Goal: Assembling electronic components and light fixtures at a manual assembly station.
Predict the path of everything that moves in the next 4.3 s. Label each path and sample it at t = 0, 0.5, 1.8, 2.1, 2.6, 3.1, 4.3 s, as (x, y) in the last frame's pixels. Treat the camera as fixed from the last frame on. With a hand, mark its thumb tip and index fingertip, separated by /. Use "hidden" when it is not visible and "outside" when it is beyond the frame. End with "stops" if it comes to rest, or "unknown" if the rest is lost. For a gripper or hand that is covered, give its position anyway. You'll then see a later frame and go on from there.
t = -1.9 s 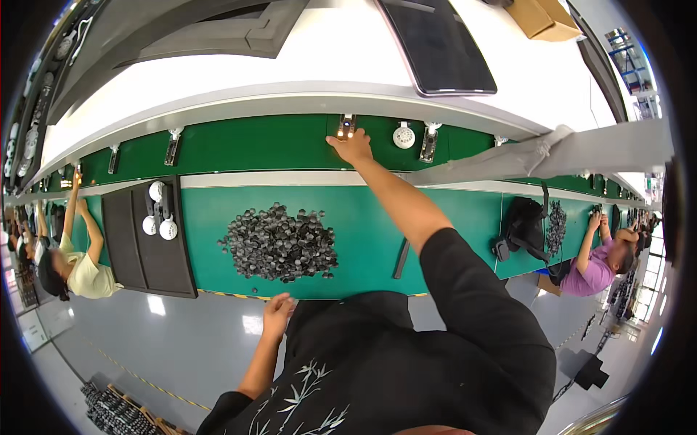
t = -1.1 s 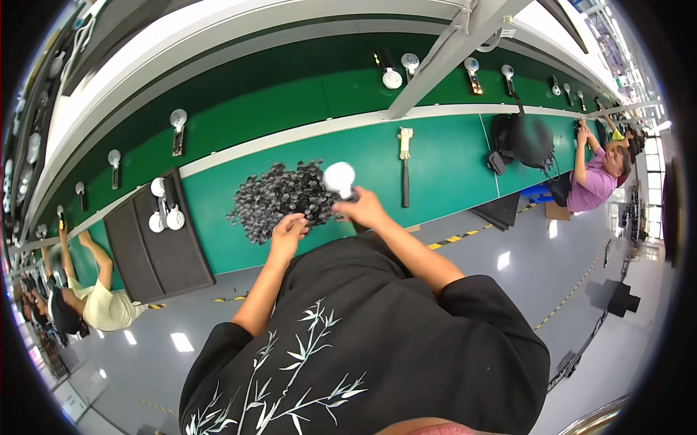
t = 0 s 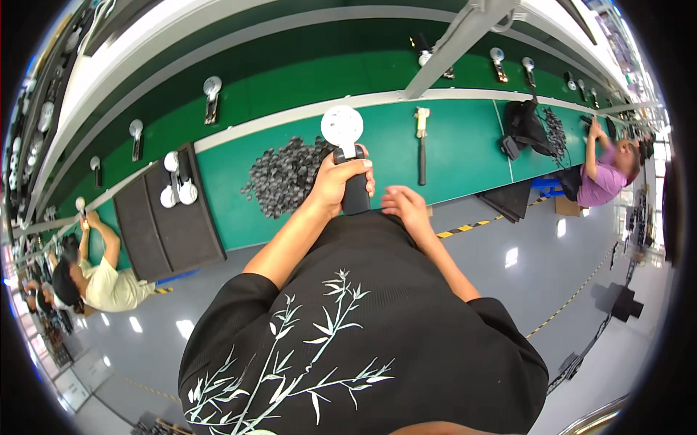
soccer-ball lamp with black base: (348, 159) (360, 187) (311, 198) (277, 237) (301, 245) (289, 241) (311, 243)
left hand: (366, 165)/(370, 154) (354, 174)/(350, 151) (299, 169)/(295, 154) (263, 202)/(269, 186) (281, 206)/(295, 198) (283, 195)/(299, 192) (301, 191)/(315, 189)
right hand: (399, 190)/(392, 189) (371, 176)/(360, 173) (349, 166)/(346, 167) (368, 181)/(370, 175) (363, 181)/(366, 178) (367, 181)/(370, 177) (330, 202)/(321, 193)

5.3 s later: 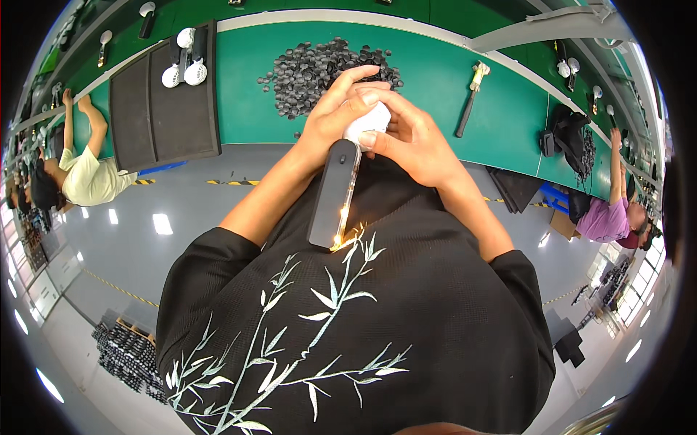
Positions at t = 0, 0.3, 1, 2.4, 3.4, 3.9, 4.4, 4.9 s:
soccer-ball lamp with black base: (344, 174) (340, 176) (319, 143) (347, 119) (357, 117) (328, 125) (322, 117) (325, 111)
black pentagon cap: hidden hidden hidden (375, 108) (333, 105) (315, 104) (297, 100) (338, 134)
left hand: (368, 92)/(377, 70) (373, 97)/(385, 75) (308, 85)/(339, 85) (336, 69)/(353, 52) (370, 95)/(356, 45) (296, 76)/(329, 65) (282, 71)/(322, 59) (316, 103)/(334, 74)
right hand: (368, 142)/(359, 102) (368, 142)/(363, 103) (394, 119)/(398, 113) (395, 111)/(390, 93) (360, 123)/(361, 77) (391, 109)/(398, 108) (386, 108)/(389, 104) (383, 107)/(375, 96)

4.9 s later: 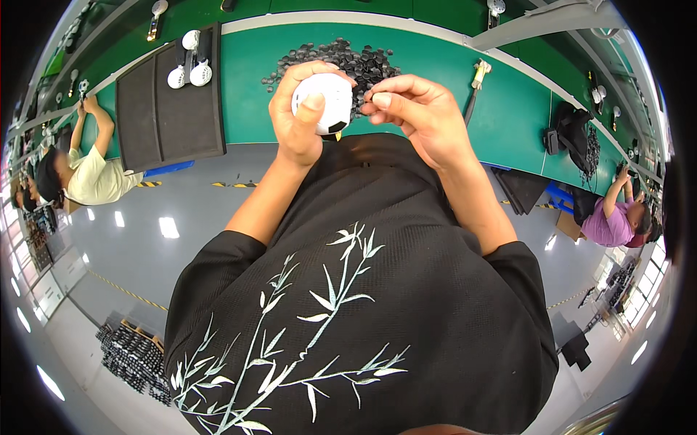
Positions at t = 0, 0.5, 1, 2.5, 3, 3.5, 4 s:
soccer-ball lamp with black base: (325, 105) (337, 117) (344, 131) (339, 92) (338, 78) (351, 82) (367, 92)
black pentagon cap: (364, 105) (362, 108) (369, 132) hidden hidden hidden hidden
left hand: (316, 97)/(333, 70) (355, 120)/(346, 83) (359, 145)/(368, 106) (331, 105)/(354, 110) (334, 86)/(352, 93) (349, 97)/(359, 97) (369, 117)/(374, 105)
right hand: (381, 100)/(374, 91) (369, 119)/(372, 117) (363, 144)/(352, 121) (398, 112)/(402, 105) (376, 107)/(369, 97) (356, 131)/(359, 101) (360, 154)/(364, 117)

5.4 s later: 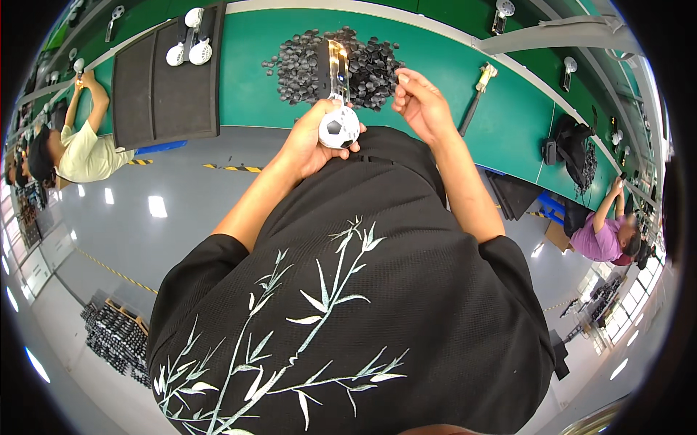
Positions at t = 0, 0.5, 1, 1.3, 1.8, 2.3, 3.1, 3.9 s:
soccer-ball lamp with black base: (337, 96) (340, 94) (326, 77) (330, 87) (346, 82) (350, 88) (370, 76) outside
left hand: (334, 104)/(350, 107) (334, 98)/(352, 108) (327, 95)/(335, 86) (337, 115)/(343, 87) (323, 100)/(360, 85) (342, 128)/(370, 97) (361, 98)/(363, 84) (359, 123)/(379, 109)
right hand: (404, 83)/(396, 76) (373, 120)/(364, 110) (370, 129)/(371, 127) (356, 136)/(363, 128) (354, 133)/(355, 103) (347, 148)/(345, 111) (374, 94)/(364, 100) (402, 97)/(398, 96)

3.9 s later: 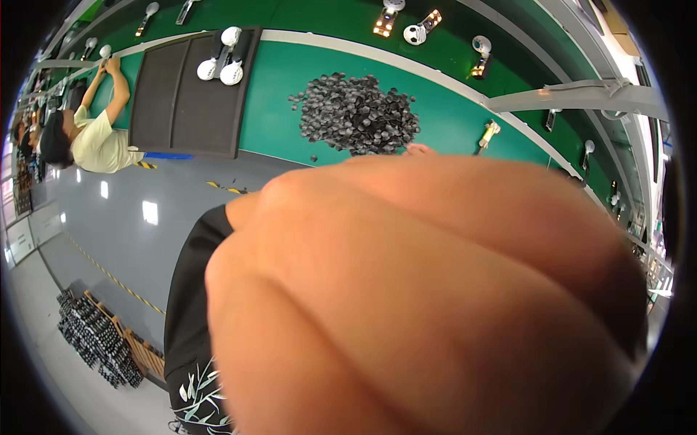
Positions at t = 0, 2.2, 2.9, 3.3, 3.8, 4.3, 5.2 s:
soccer-ball lamp with black base: (388, 16) (388, 16) (438, 50) (412, 48) (348, 133) (344, 126) (352, 133)

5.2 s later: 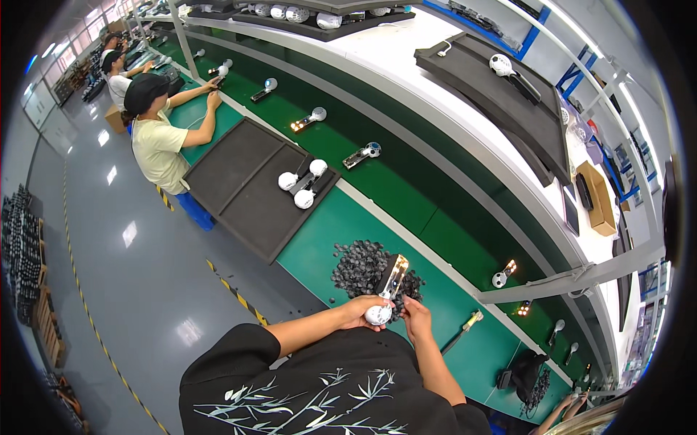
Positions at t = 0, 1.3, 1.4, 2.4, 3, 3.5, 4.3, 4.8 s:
soccer-ball lamp with black base: (388, 290) (395, 283) (398, 283) (449, 275) (460, 280) (440, 280) (397, 273) (391, 293)
left hand: (384, 301)/(390, 306) (390, 297)/(395, 298) (391, 297)/(396, 297) (433, 273)/(444, 283) (444, 303)/(446, 296) (424, 303)/(432, 297) (396, 288)/(398, 285) (389, 301)/(390, 302)
right hand: (407, 301)/(404, 296) (414, 311)/(413, 306) (416, 312)/(415, 307) (452, 316)/(449, 321) (442, 308)/(447, 309) (431, 312)/(435, 305) (397, 307)/(401, 309) (390, 309)/(394, 307)

